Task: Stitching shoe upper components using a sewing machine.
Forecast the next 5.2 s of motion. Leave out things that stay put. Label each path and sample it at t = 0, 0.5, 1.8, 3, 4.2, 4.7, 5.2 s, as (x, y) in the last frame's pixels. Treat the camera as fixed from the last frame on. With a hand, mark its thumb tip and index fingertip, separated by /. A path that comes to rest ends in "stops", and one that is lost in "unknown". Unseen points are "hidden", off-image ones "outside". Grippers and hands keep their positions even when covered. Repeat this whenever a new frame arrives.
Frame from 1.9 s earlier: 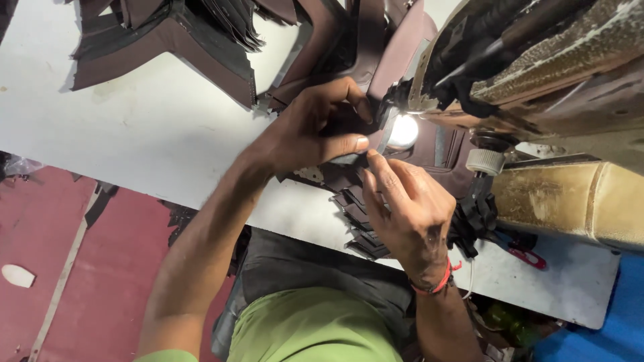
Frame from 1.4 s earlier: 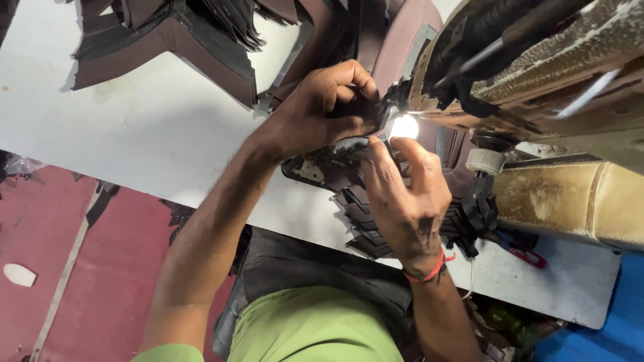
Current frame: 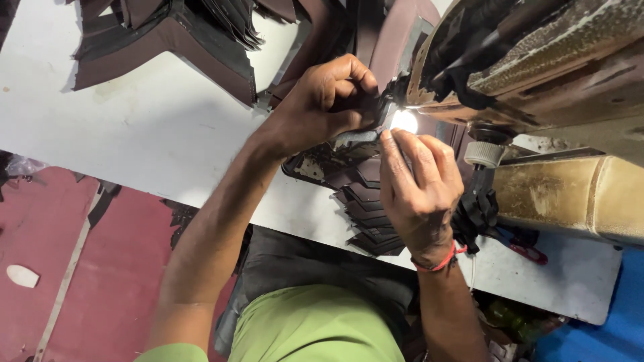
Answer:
brown V-shaped shoe upper piece: (376, 119) (375, 118) (377, 119) (372, 111) (378, 82) (383, 75) (382, 72)
left hand: (358, 121)/(369, 96) (370, 120)/(358, 104) (368, 129)/(369, 108) (365, 127)/(363, 106) (349, 169)/(339, 147) (359, 146)/(349, 146) (365, 128)/(359, 115)
right hand: (393, 151)/(386, 132) (426, 159)/(415, 131) (585, 257)/(642, 281) (375, 152)/(388, 125) (379, 154)/(388, 131) (451, 137)/(492, 135) (454, 145)/(498, 137)

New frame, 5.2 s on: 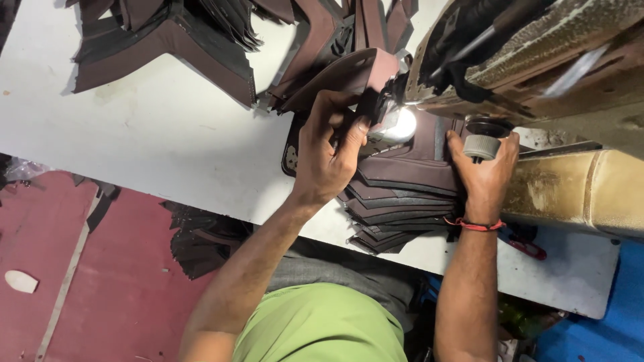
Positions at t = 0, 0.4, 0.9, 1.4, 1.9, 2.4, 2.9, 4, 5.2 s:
brown V-shaped shoe upper piece: (448, 173) (448, 178) (434, 167) (437, 180) (446, 187) (386, 219) (373, 204) (350, 179) (369, 118)
left hand: (365, 120)/(358, 107) (392, 194)/(390, 186) (433, 204)/(454, 156) (414, 218)/(441, 163) (416, 226)/(448, 198) (379, 173)/(375, 142) (377, 132)/(369, 102) (346, 199)/(343, 170) (358, 131)/(361, 102)
right hand: (453, 140)/(496, 131) (470, 151)/(490, 137) (466, 163)/(487, 145) (449, 173)/(463, 161) (483, 178)/(494, 156) (389, 185)/(402, 163) (382, 156)/(392, 132) (374, 143)/(382, 119) (369, 154)/(369, 138)

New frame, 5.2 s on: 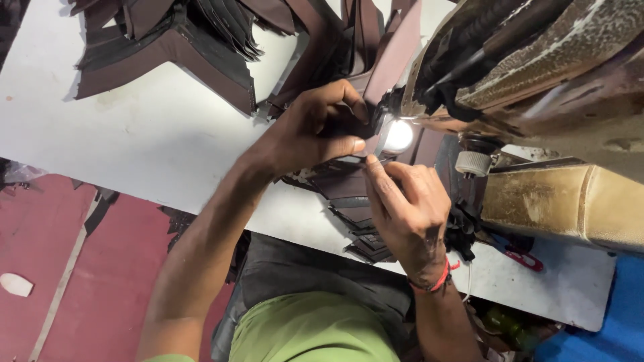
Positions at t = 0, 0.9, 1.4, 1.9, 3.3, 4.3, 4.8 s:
brown V-shaped shoe upper piece: (370, 139) (370, 112) (376, 123) (372, 121) (378, 82) (385, 64) (394, 61)
brown V-shaped shoe upper piece: hidden (430, 194) (430, 194) (430, 194) hidden (425, 199) (368, 231)
left hand: (360, 148)/(363, 119) (367, 131)/(361, 118) (367, 134)/(368, 119) (363, 134)/(360, 121) (345, 186)/(334, 158) (354, 148)/(351, 128) (347, 143)/(331, 115)
right hand: (371, 170)/(371, 155) (636, 292)/(619, 304) (575, 253)/(638, 278) (482, 219)/(494, 199) (425, 147)/(433, 140) (441, 173)/(461, 160) (356, 236)/(365, 214)

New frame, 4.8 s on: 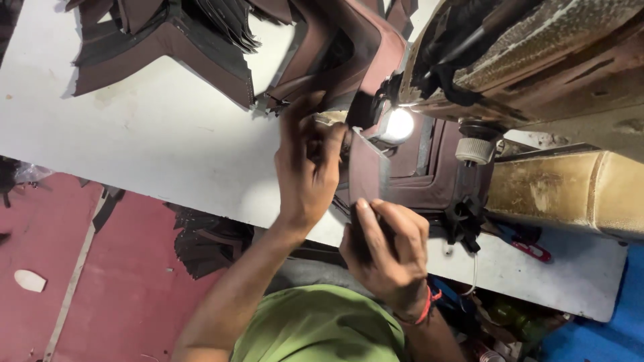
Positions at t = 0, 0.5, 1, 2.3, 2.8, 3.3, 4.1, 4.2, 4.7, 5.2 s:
brown V-shaped shoe upper piece: (367, 221) (357, 204) (355, 197) (360, 146) (361, 130) (364, 109) (373, 119) (372, 119) (366, 118) (365, 113)
left hand: (343, 131)/(325, 102) (355, 139)/(354, 121) (355, 140)/(348, 119) (347, 158)/(346, 133) (351, 131)/(353, 101) (347, 118)/(350, 90) (361, 125)/(365, 103) (362, 127)/(366, 107) (355, 127)/(357, 108) (358, 119)/(353, 106)
right hand: (355, 226)/(363, 203) (372, 184)/(391, 153) (369, 151)/(380, 122) (348, 181)/(368, 145) (365, 156)/(365, 142) (385, 143)/(378, 121) (591, 245)/outside (594, 239)/outside (586, 242)/(604, 239) (369, 153)/(378, 125)

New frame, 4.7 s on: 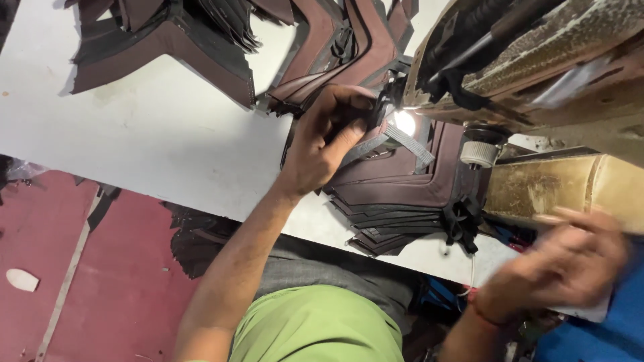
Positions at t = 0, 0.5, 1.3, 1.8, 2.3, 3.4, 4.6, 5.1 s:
brown V-shaped shoe upper piece: (372, 117) (371, 112) (377, 84) (379, 73) (383, 65) (382, 71) hidden hidden
brown V-shaped shoe upper piece: (439, 189) (439, 189) (439, 189) (439, 189) (433, 188) (354, 208) (353, 181) (358, 148)
left hand: (362, 126)/(364, 107) (364, 118)/(359, 105) (351, 189)/(337, 158) (349, 172)/(339, 150) (352, 148)/(345, 138) (353, 129)/(343, 106) (344, 189)/(346, 162) (349, 158)/(351, 131)
right hand: (585, 241)/(603, 239) (375, 152)/(384, 124) (376, 146)/(384, 125) (439, 136)/(453, 125) (442, 145)/(471, 135) (371, 169)/(390, 139) (371, 149)/(383, 124) (352, 182)/(377, 138)

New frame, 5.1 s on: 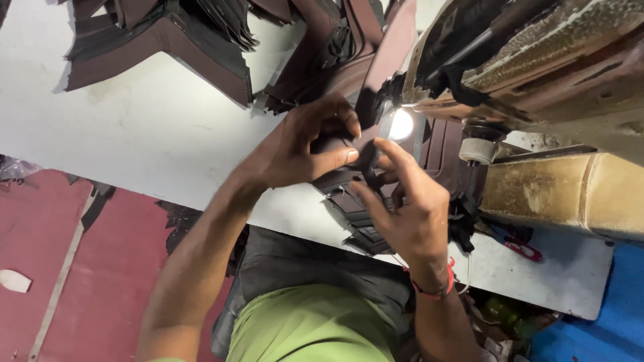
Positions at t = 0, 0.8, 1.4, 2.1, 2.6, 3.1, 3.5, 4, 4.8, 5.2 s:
brown V-shaped shoe upper piece: (362, 147) (370, 118) (371, 106) (372, 112) (370, 107) (365, 88) (372, 76) (381, 70) (384, 53) (384, 53)
brown V-shaped shoe upper piece: hidden hidden (434, 184) (434, 184) hidden hidden hidden (428, 185) (366, 212) (353, 207)
left hand: (352, 158)/(354, 131) (357, 121)/(359, 94) (362, 122)/(361, 102) (358, 128)/(354, 113) (361, 122)/(356, 104) (353, 169)/(338, 133) (342, 192)/(330, 163) (349, 169)/(338, 146) (350, 132)/(343, 108) (362, 135)/(358, 117)
right hand: (355, 182)/(380, 138) (385, 152)/(381, 131) (606, 270)/(627, 282) (625, 259)/(619, 262) (372, 155)/(383, 124) (371, 149)/(381, 129) (383, 149)/(390, 129) (441, 153)/(477, 146) (358, 220)/(375, 187) (364, 183)/(383, 147)

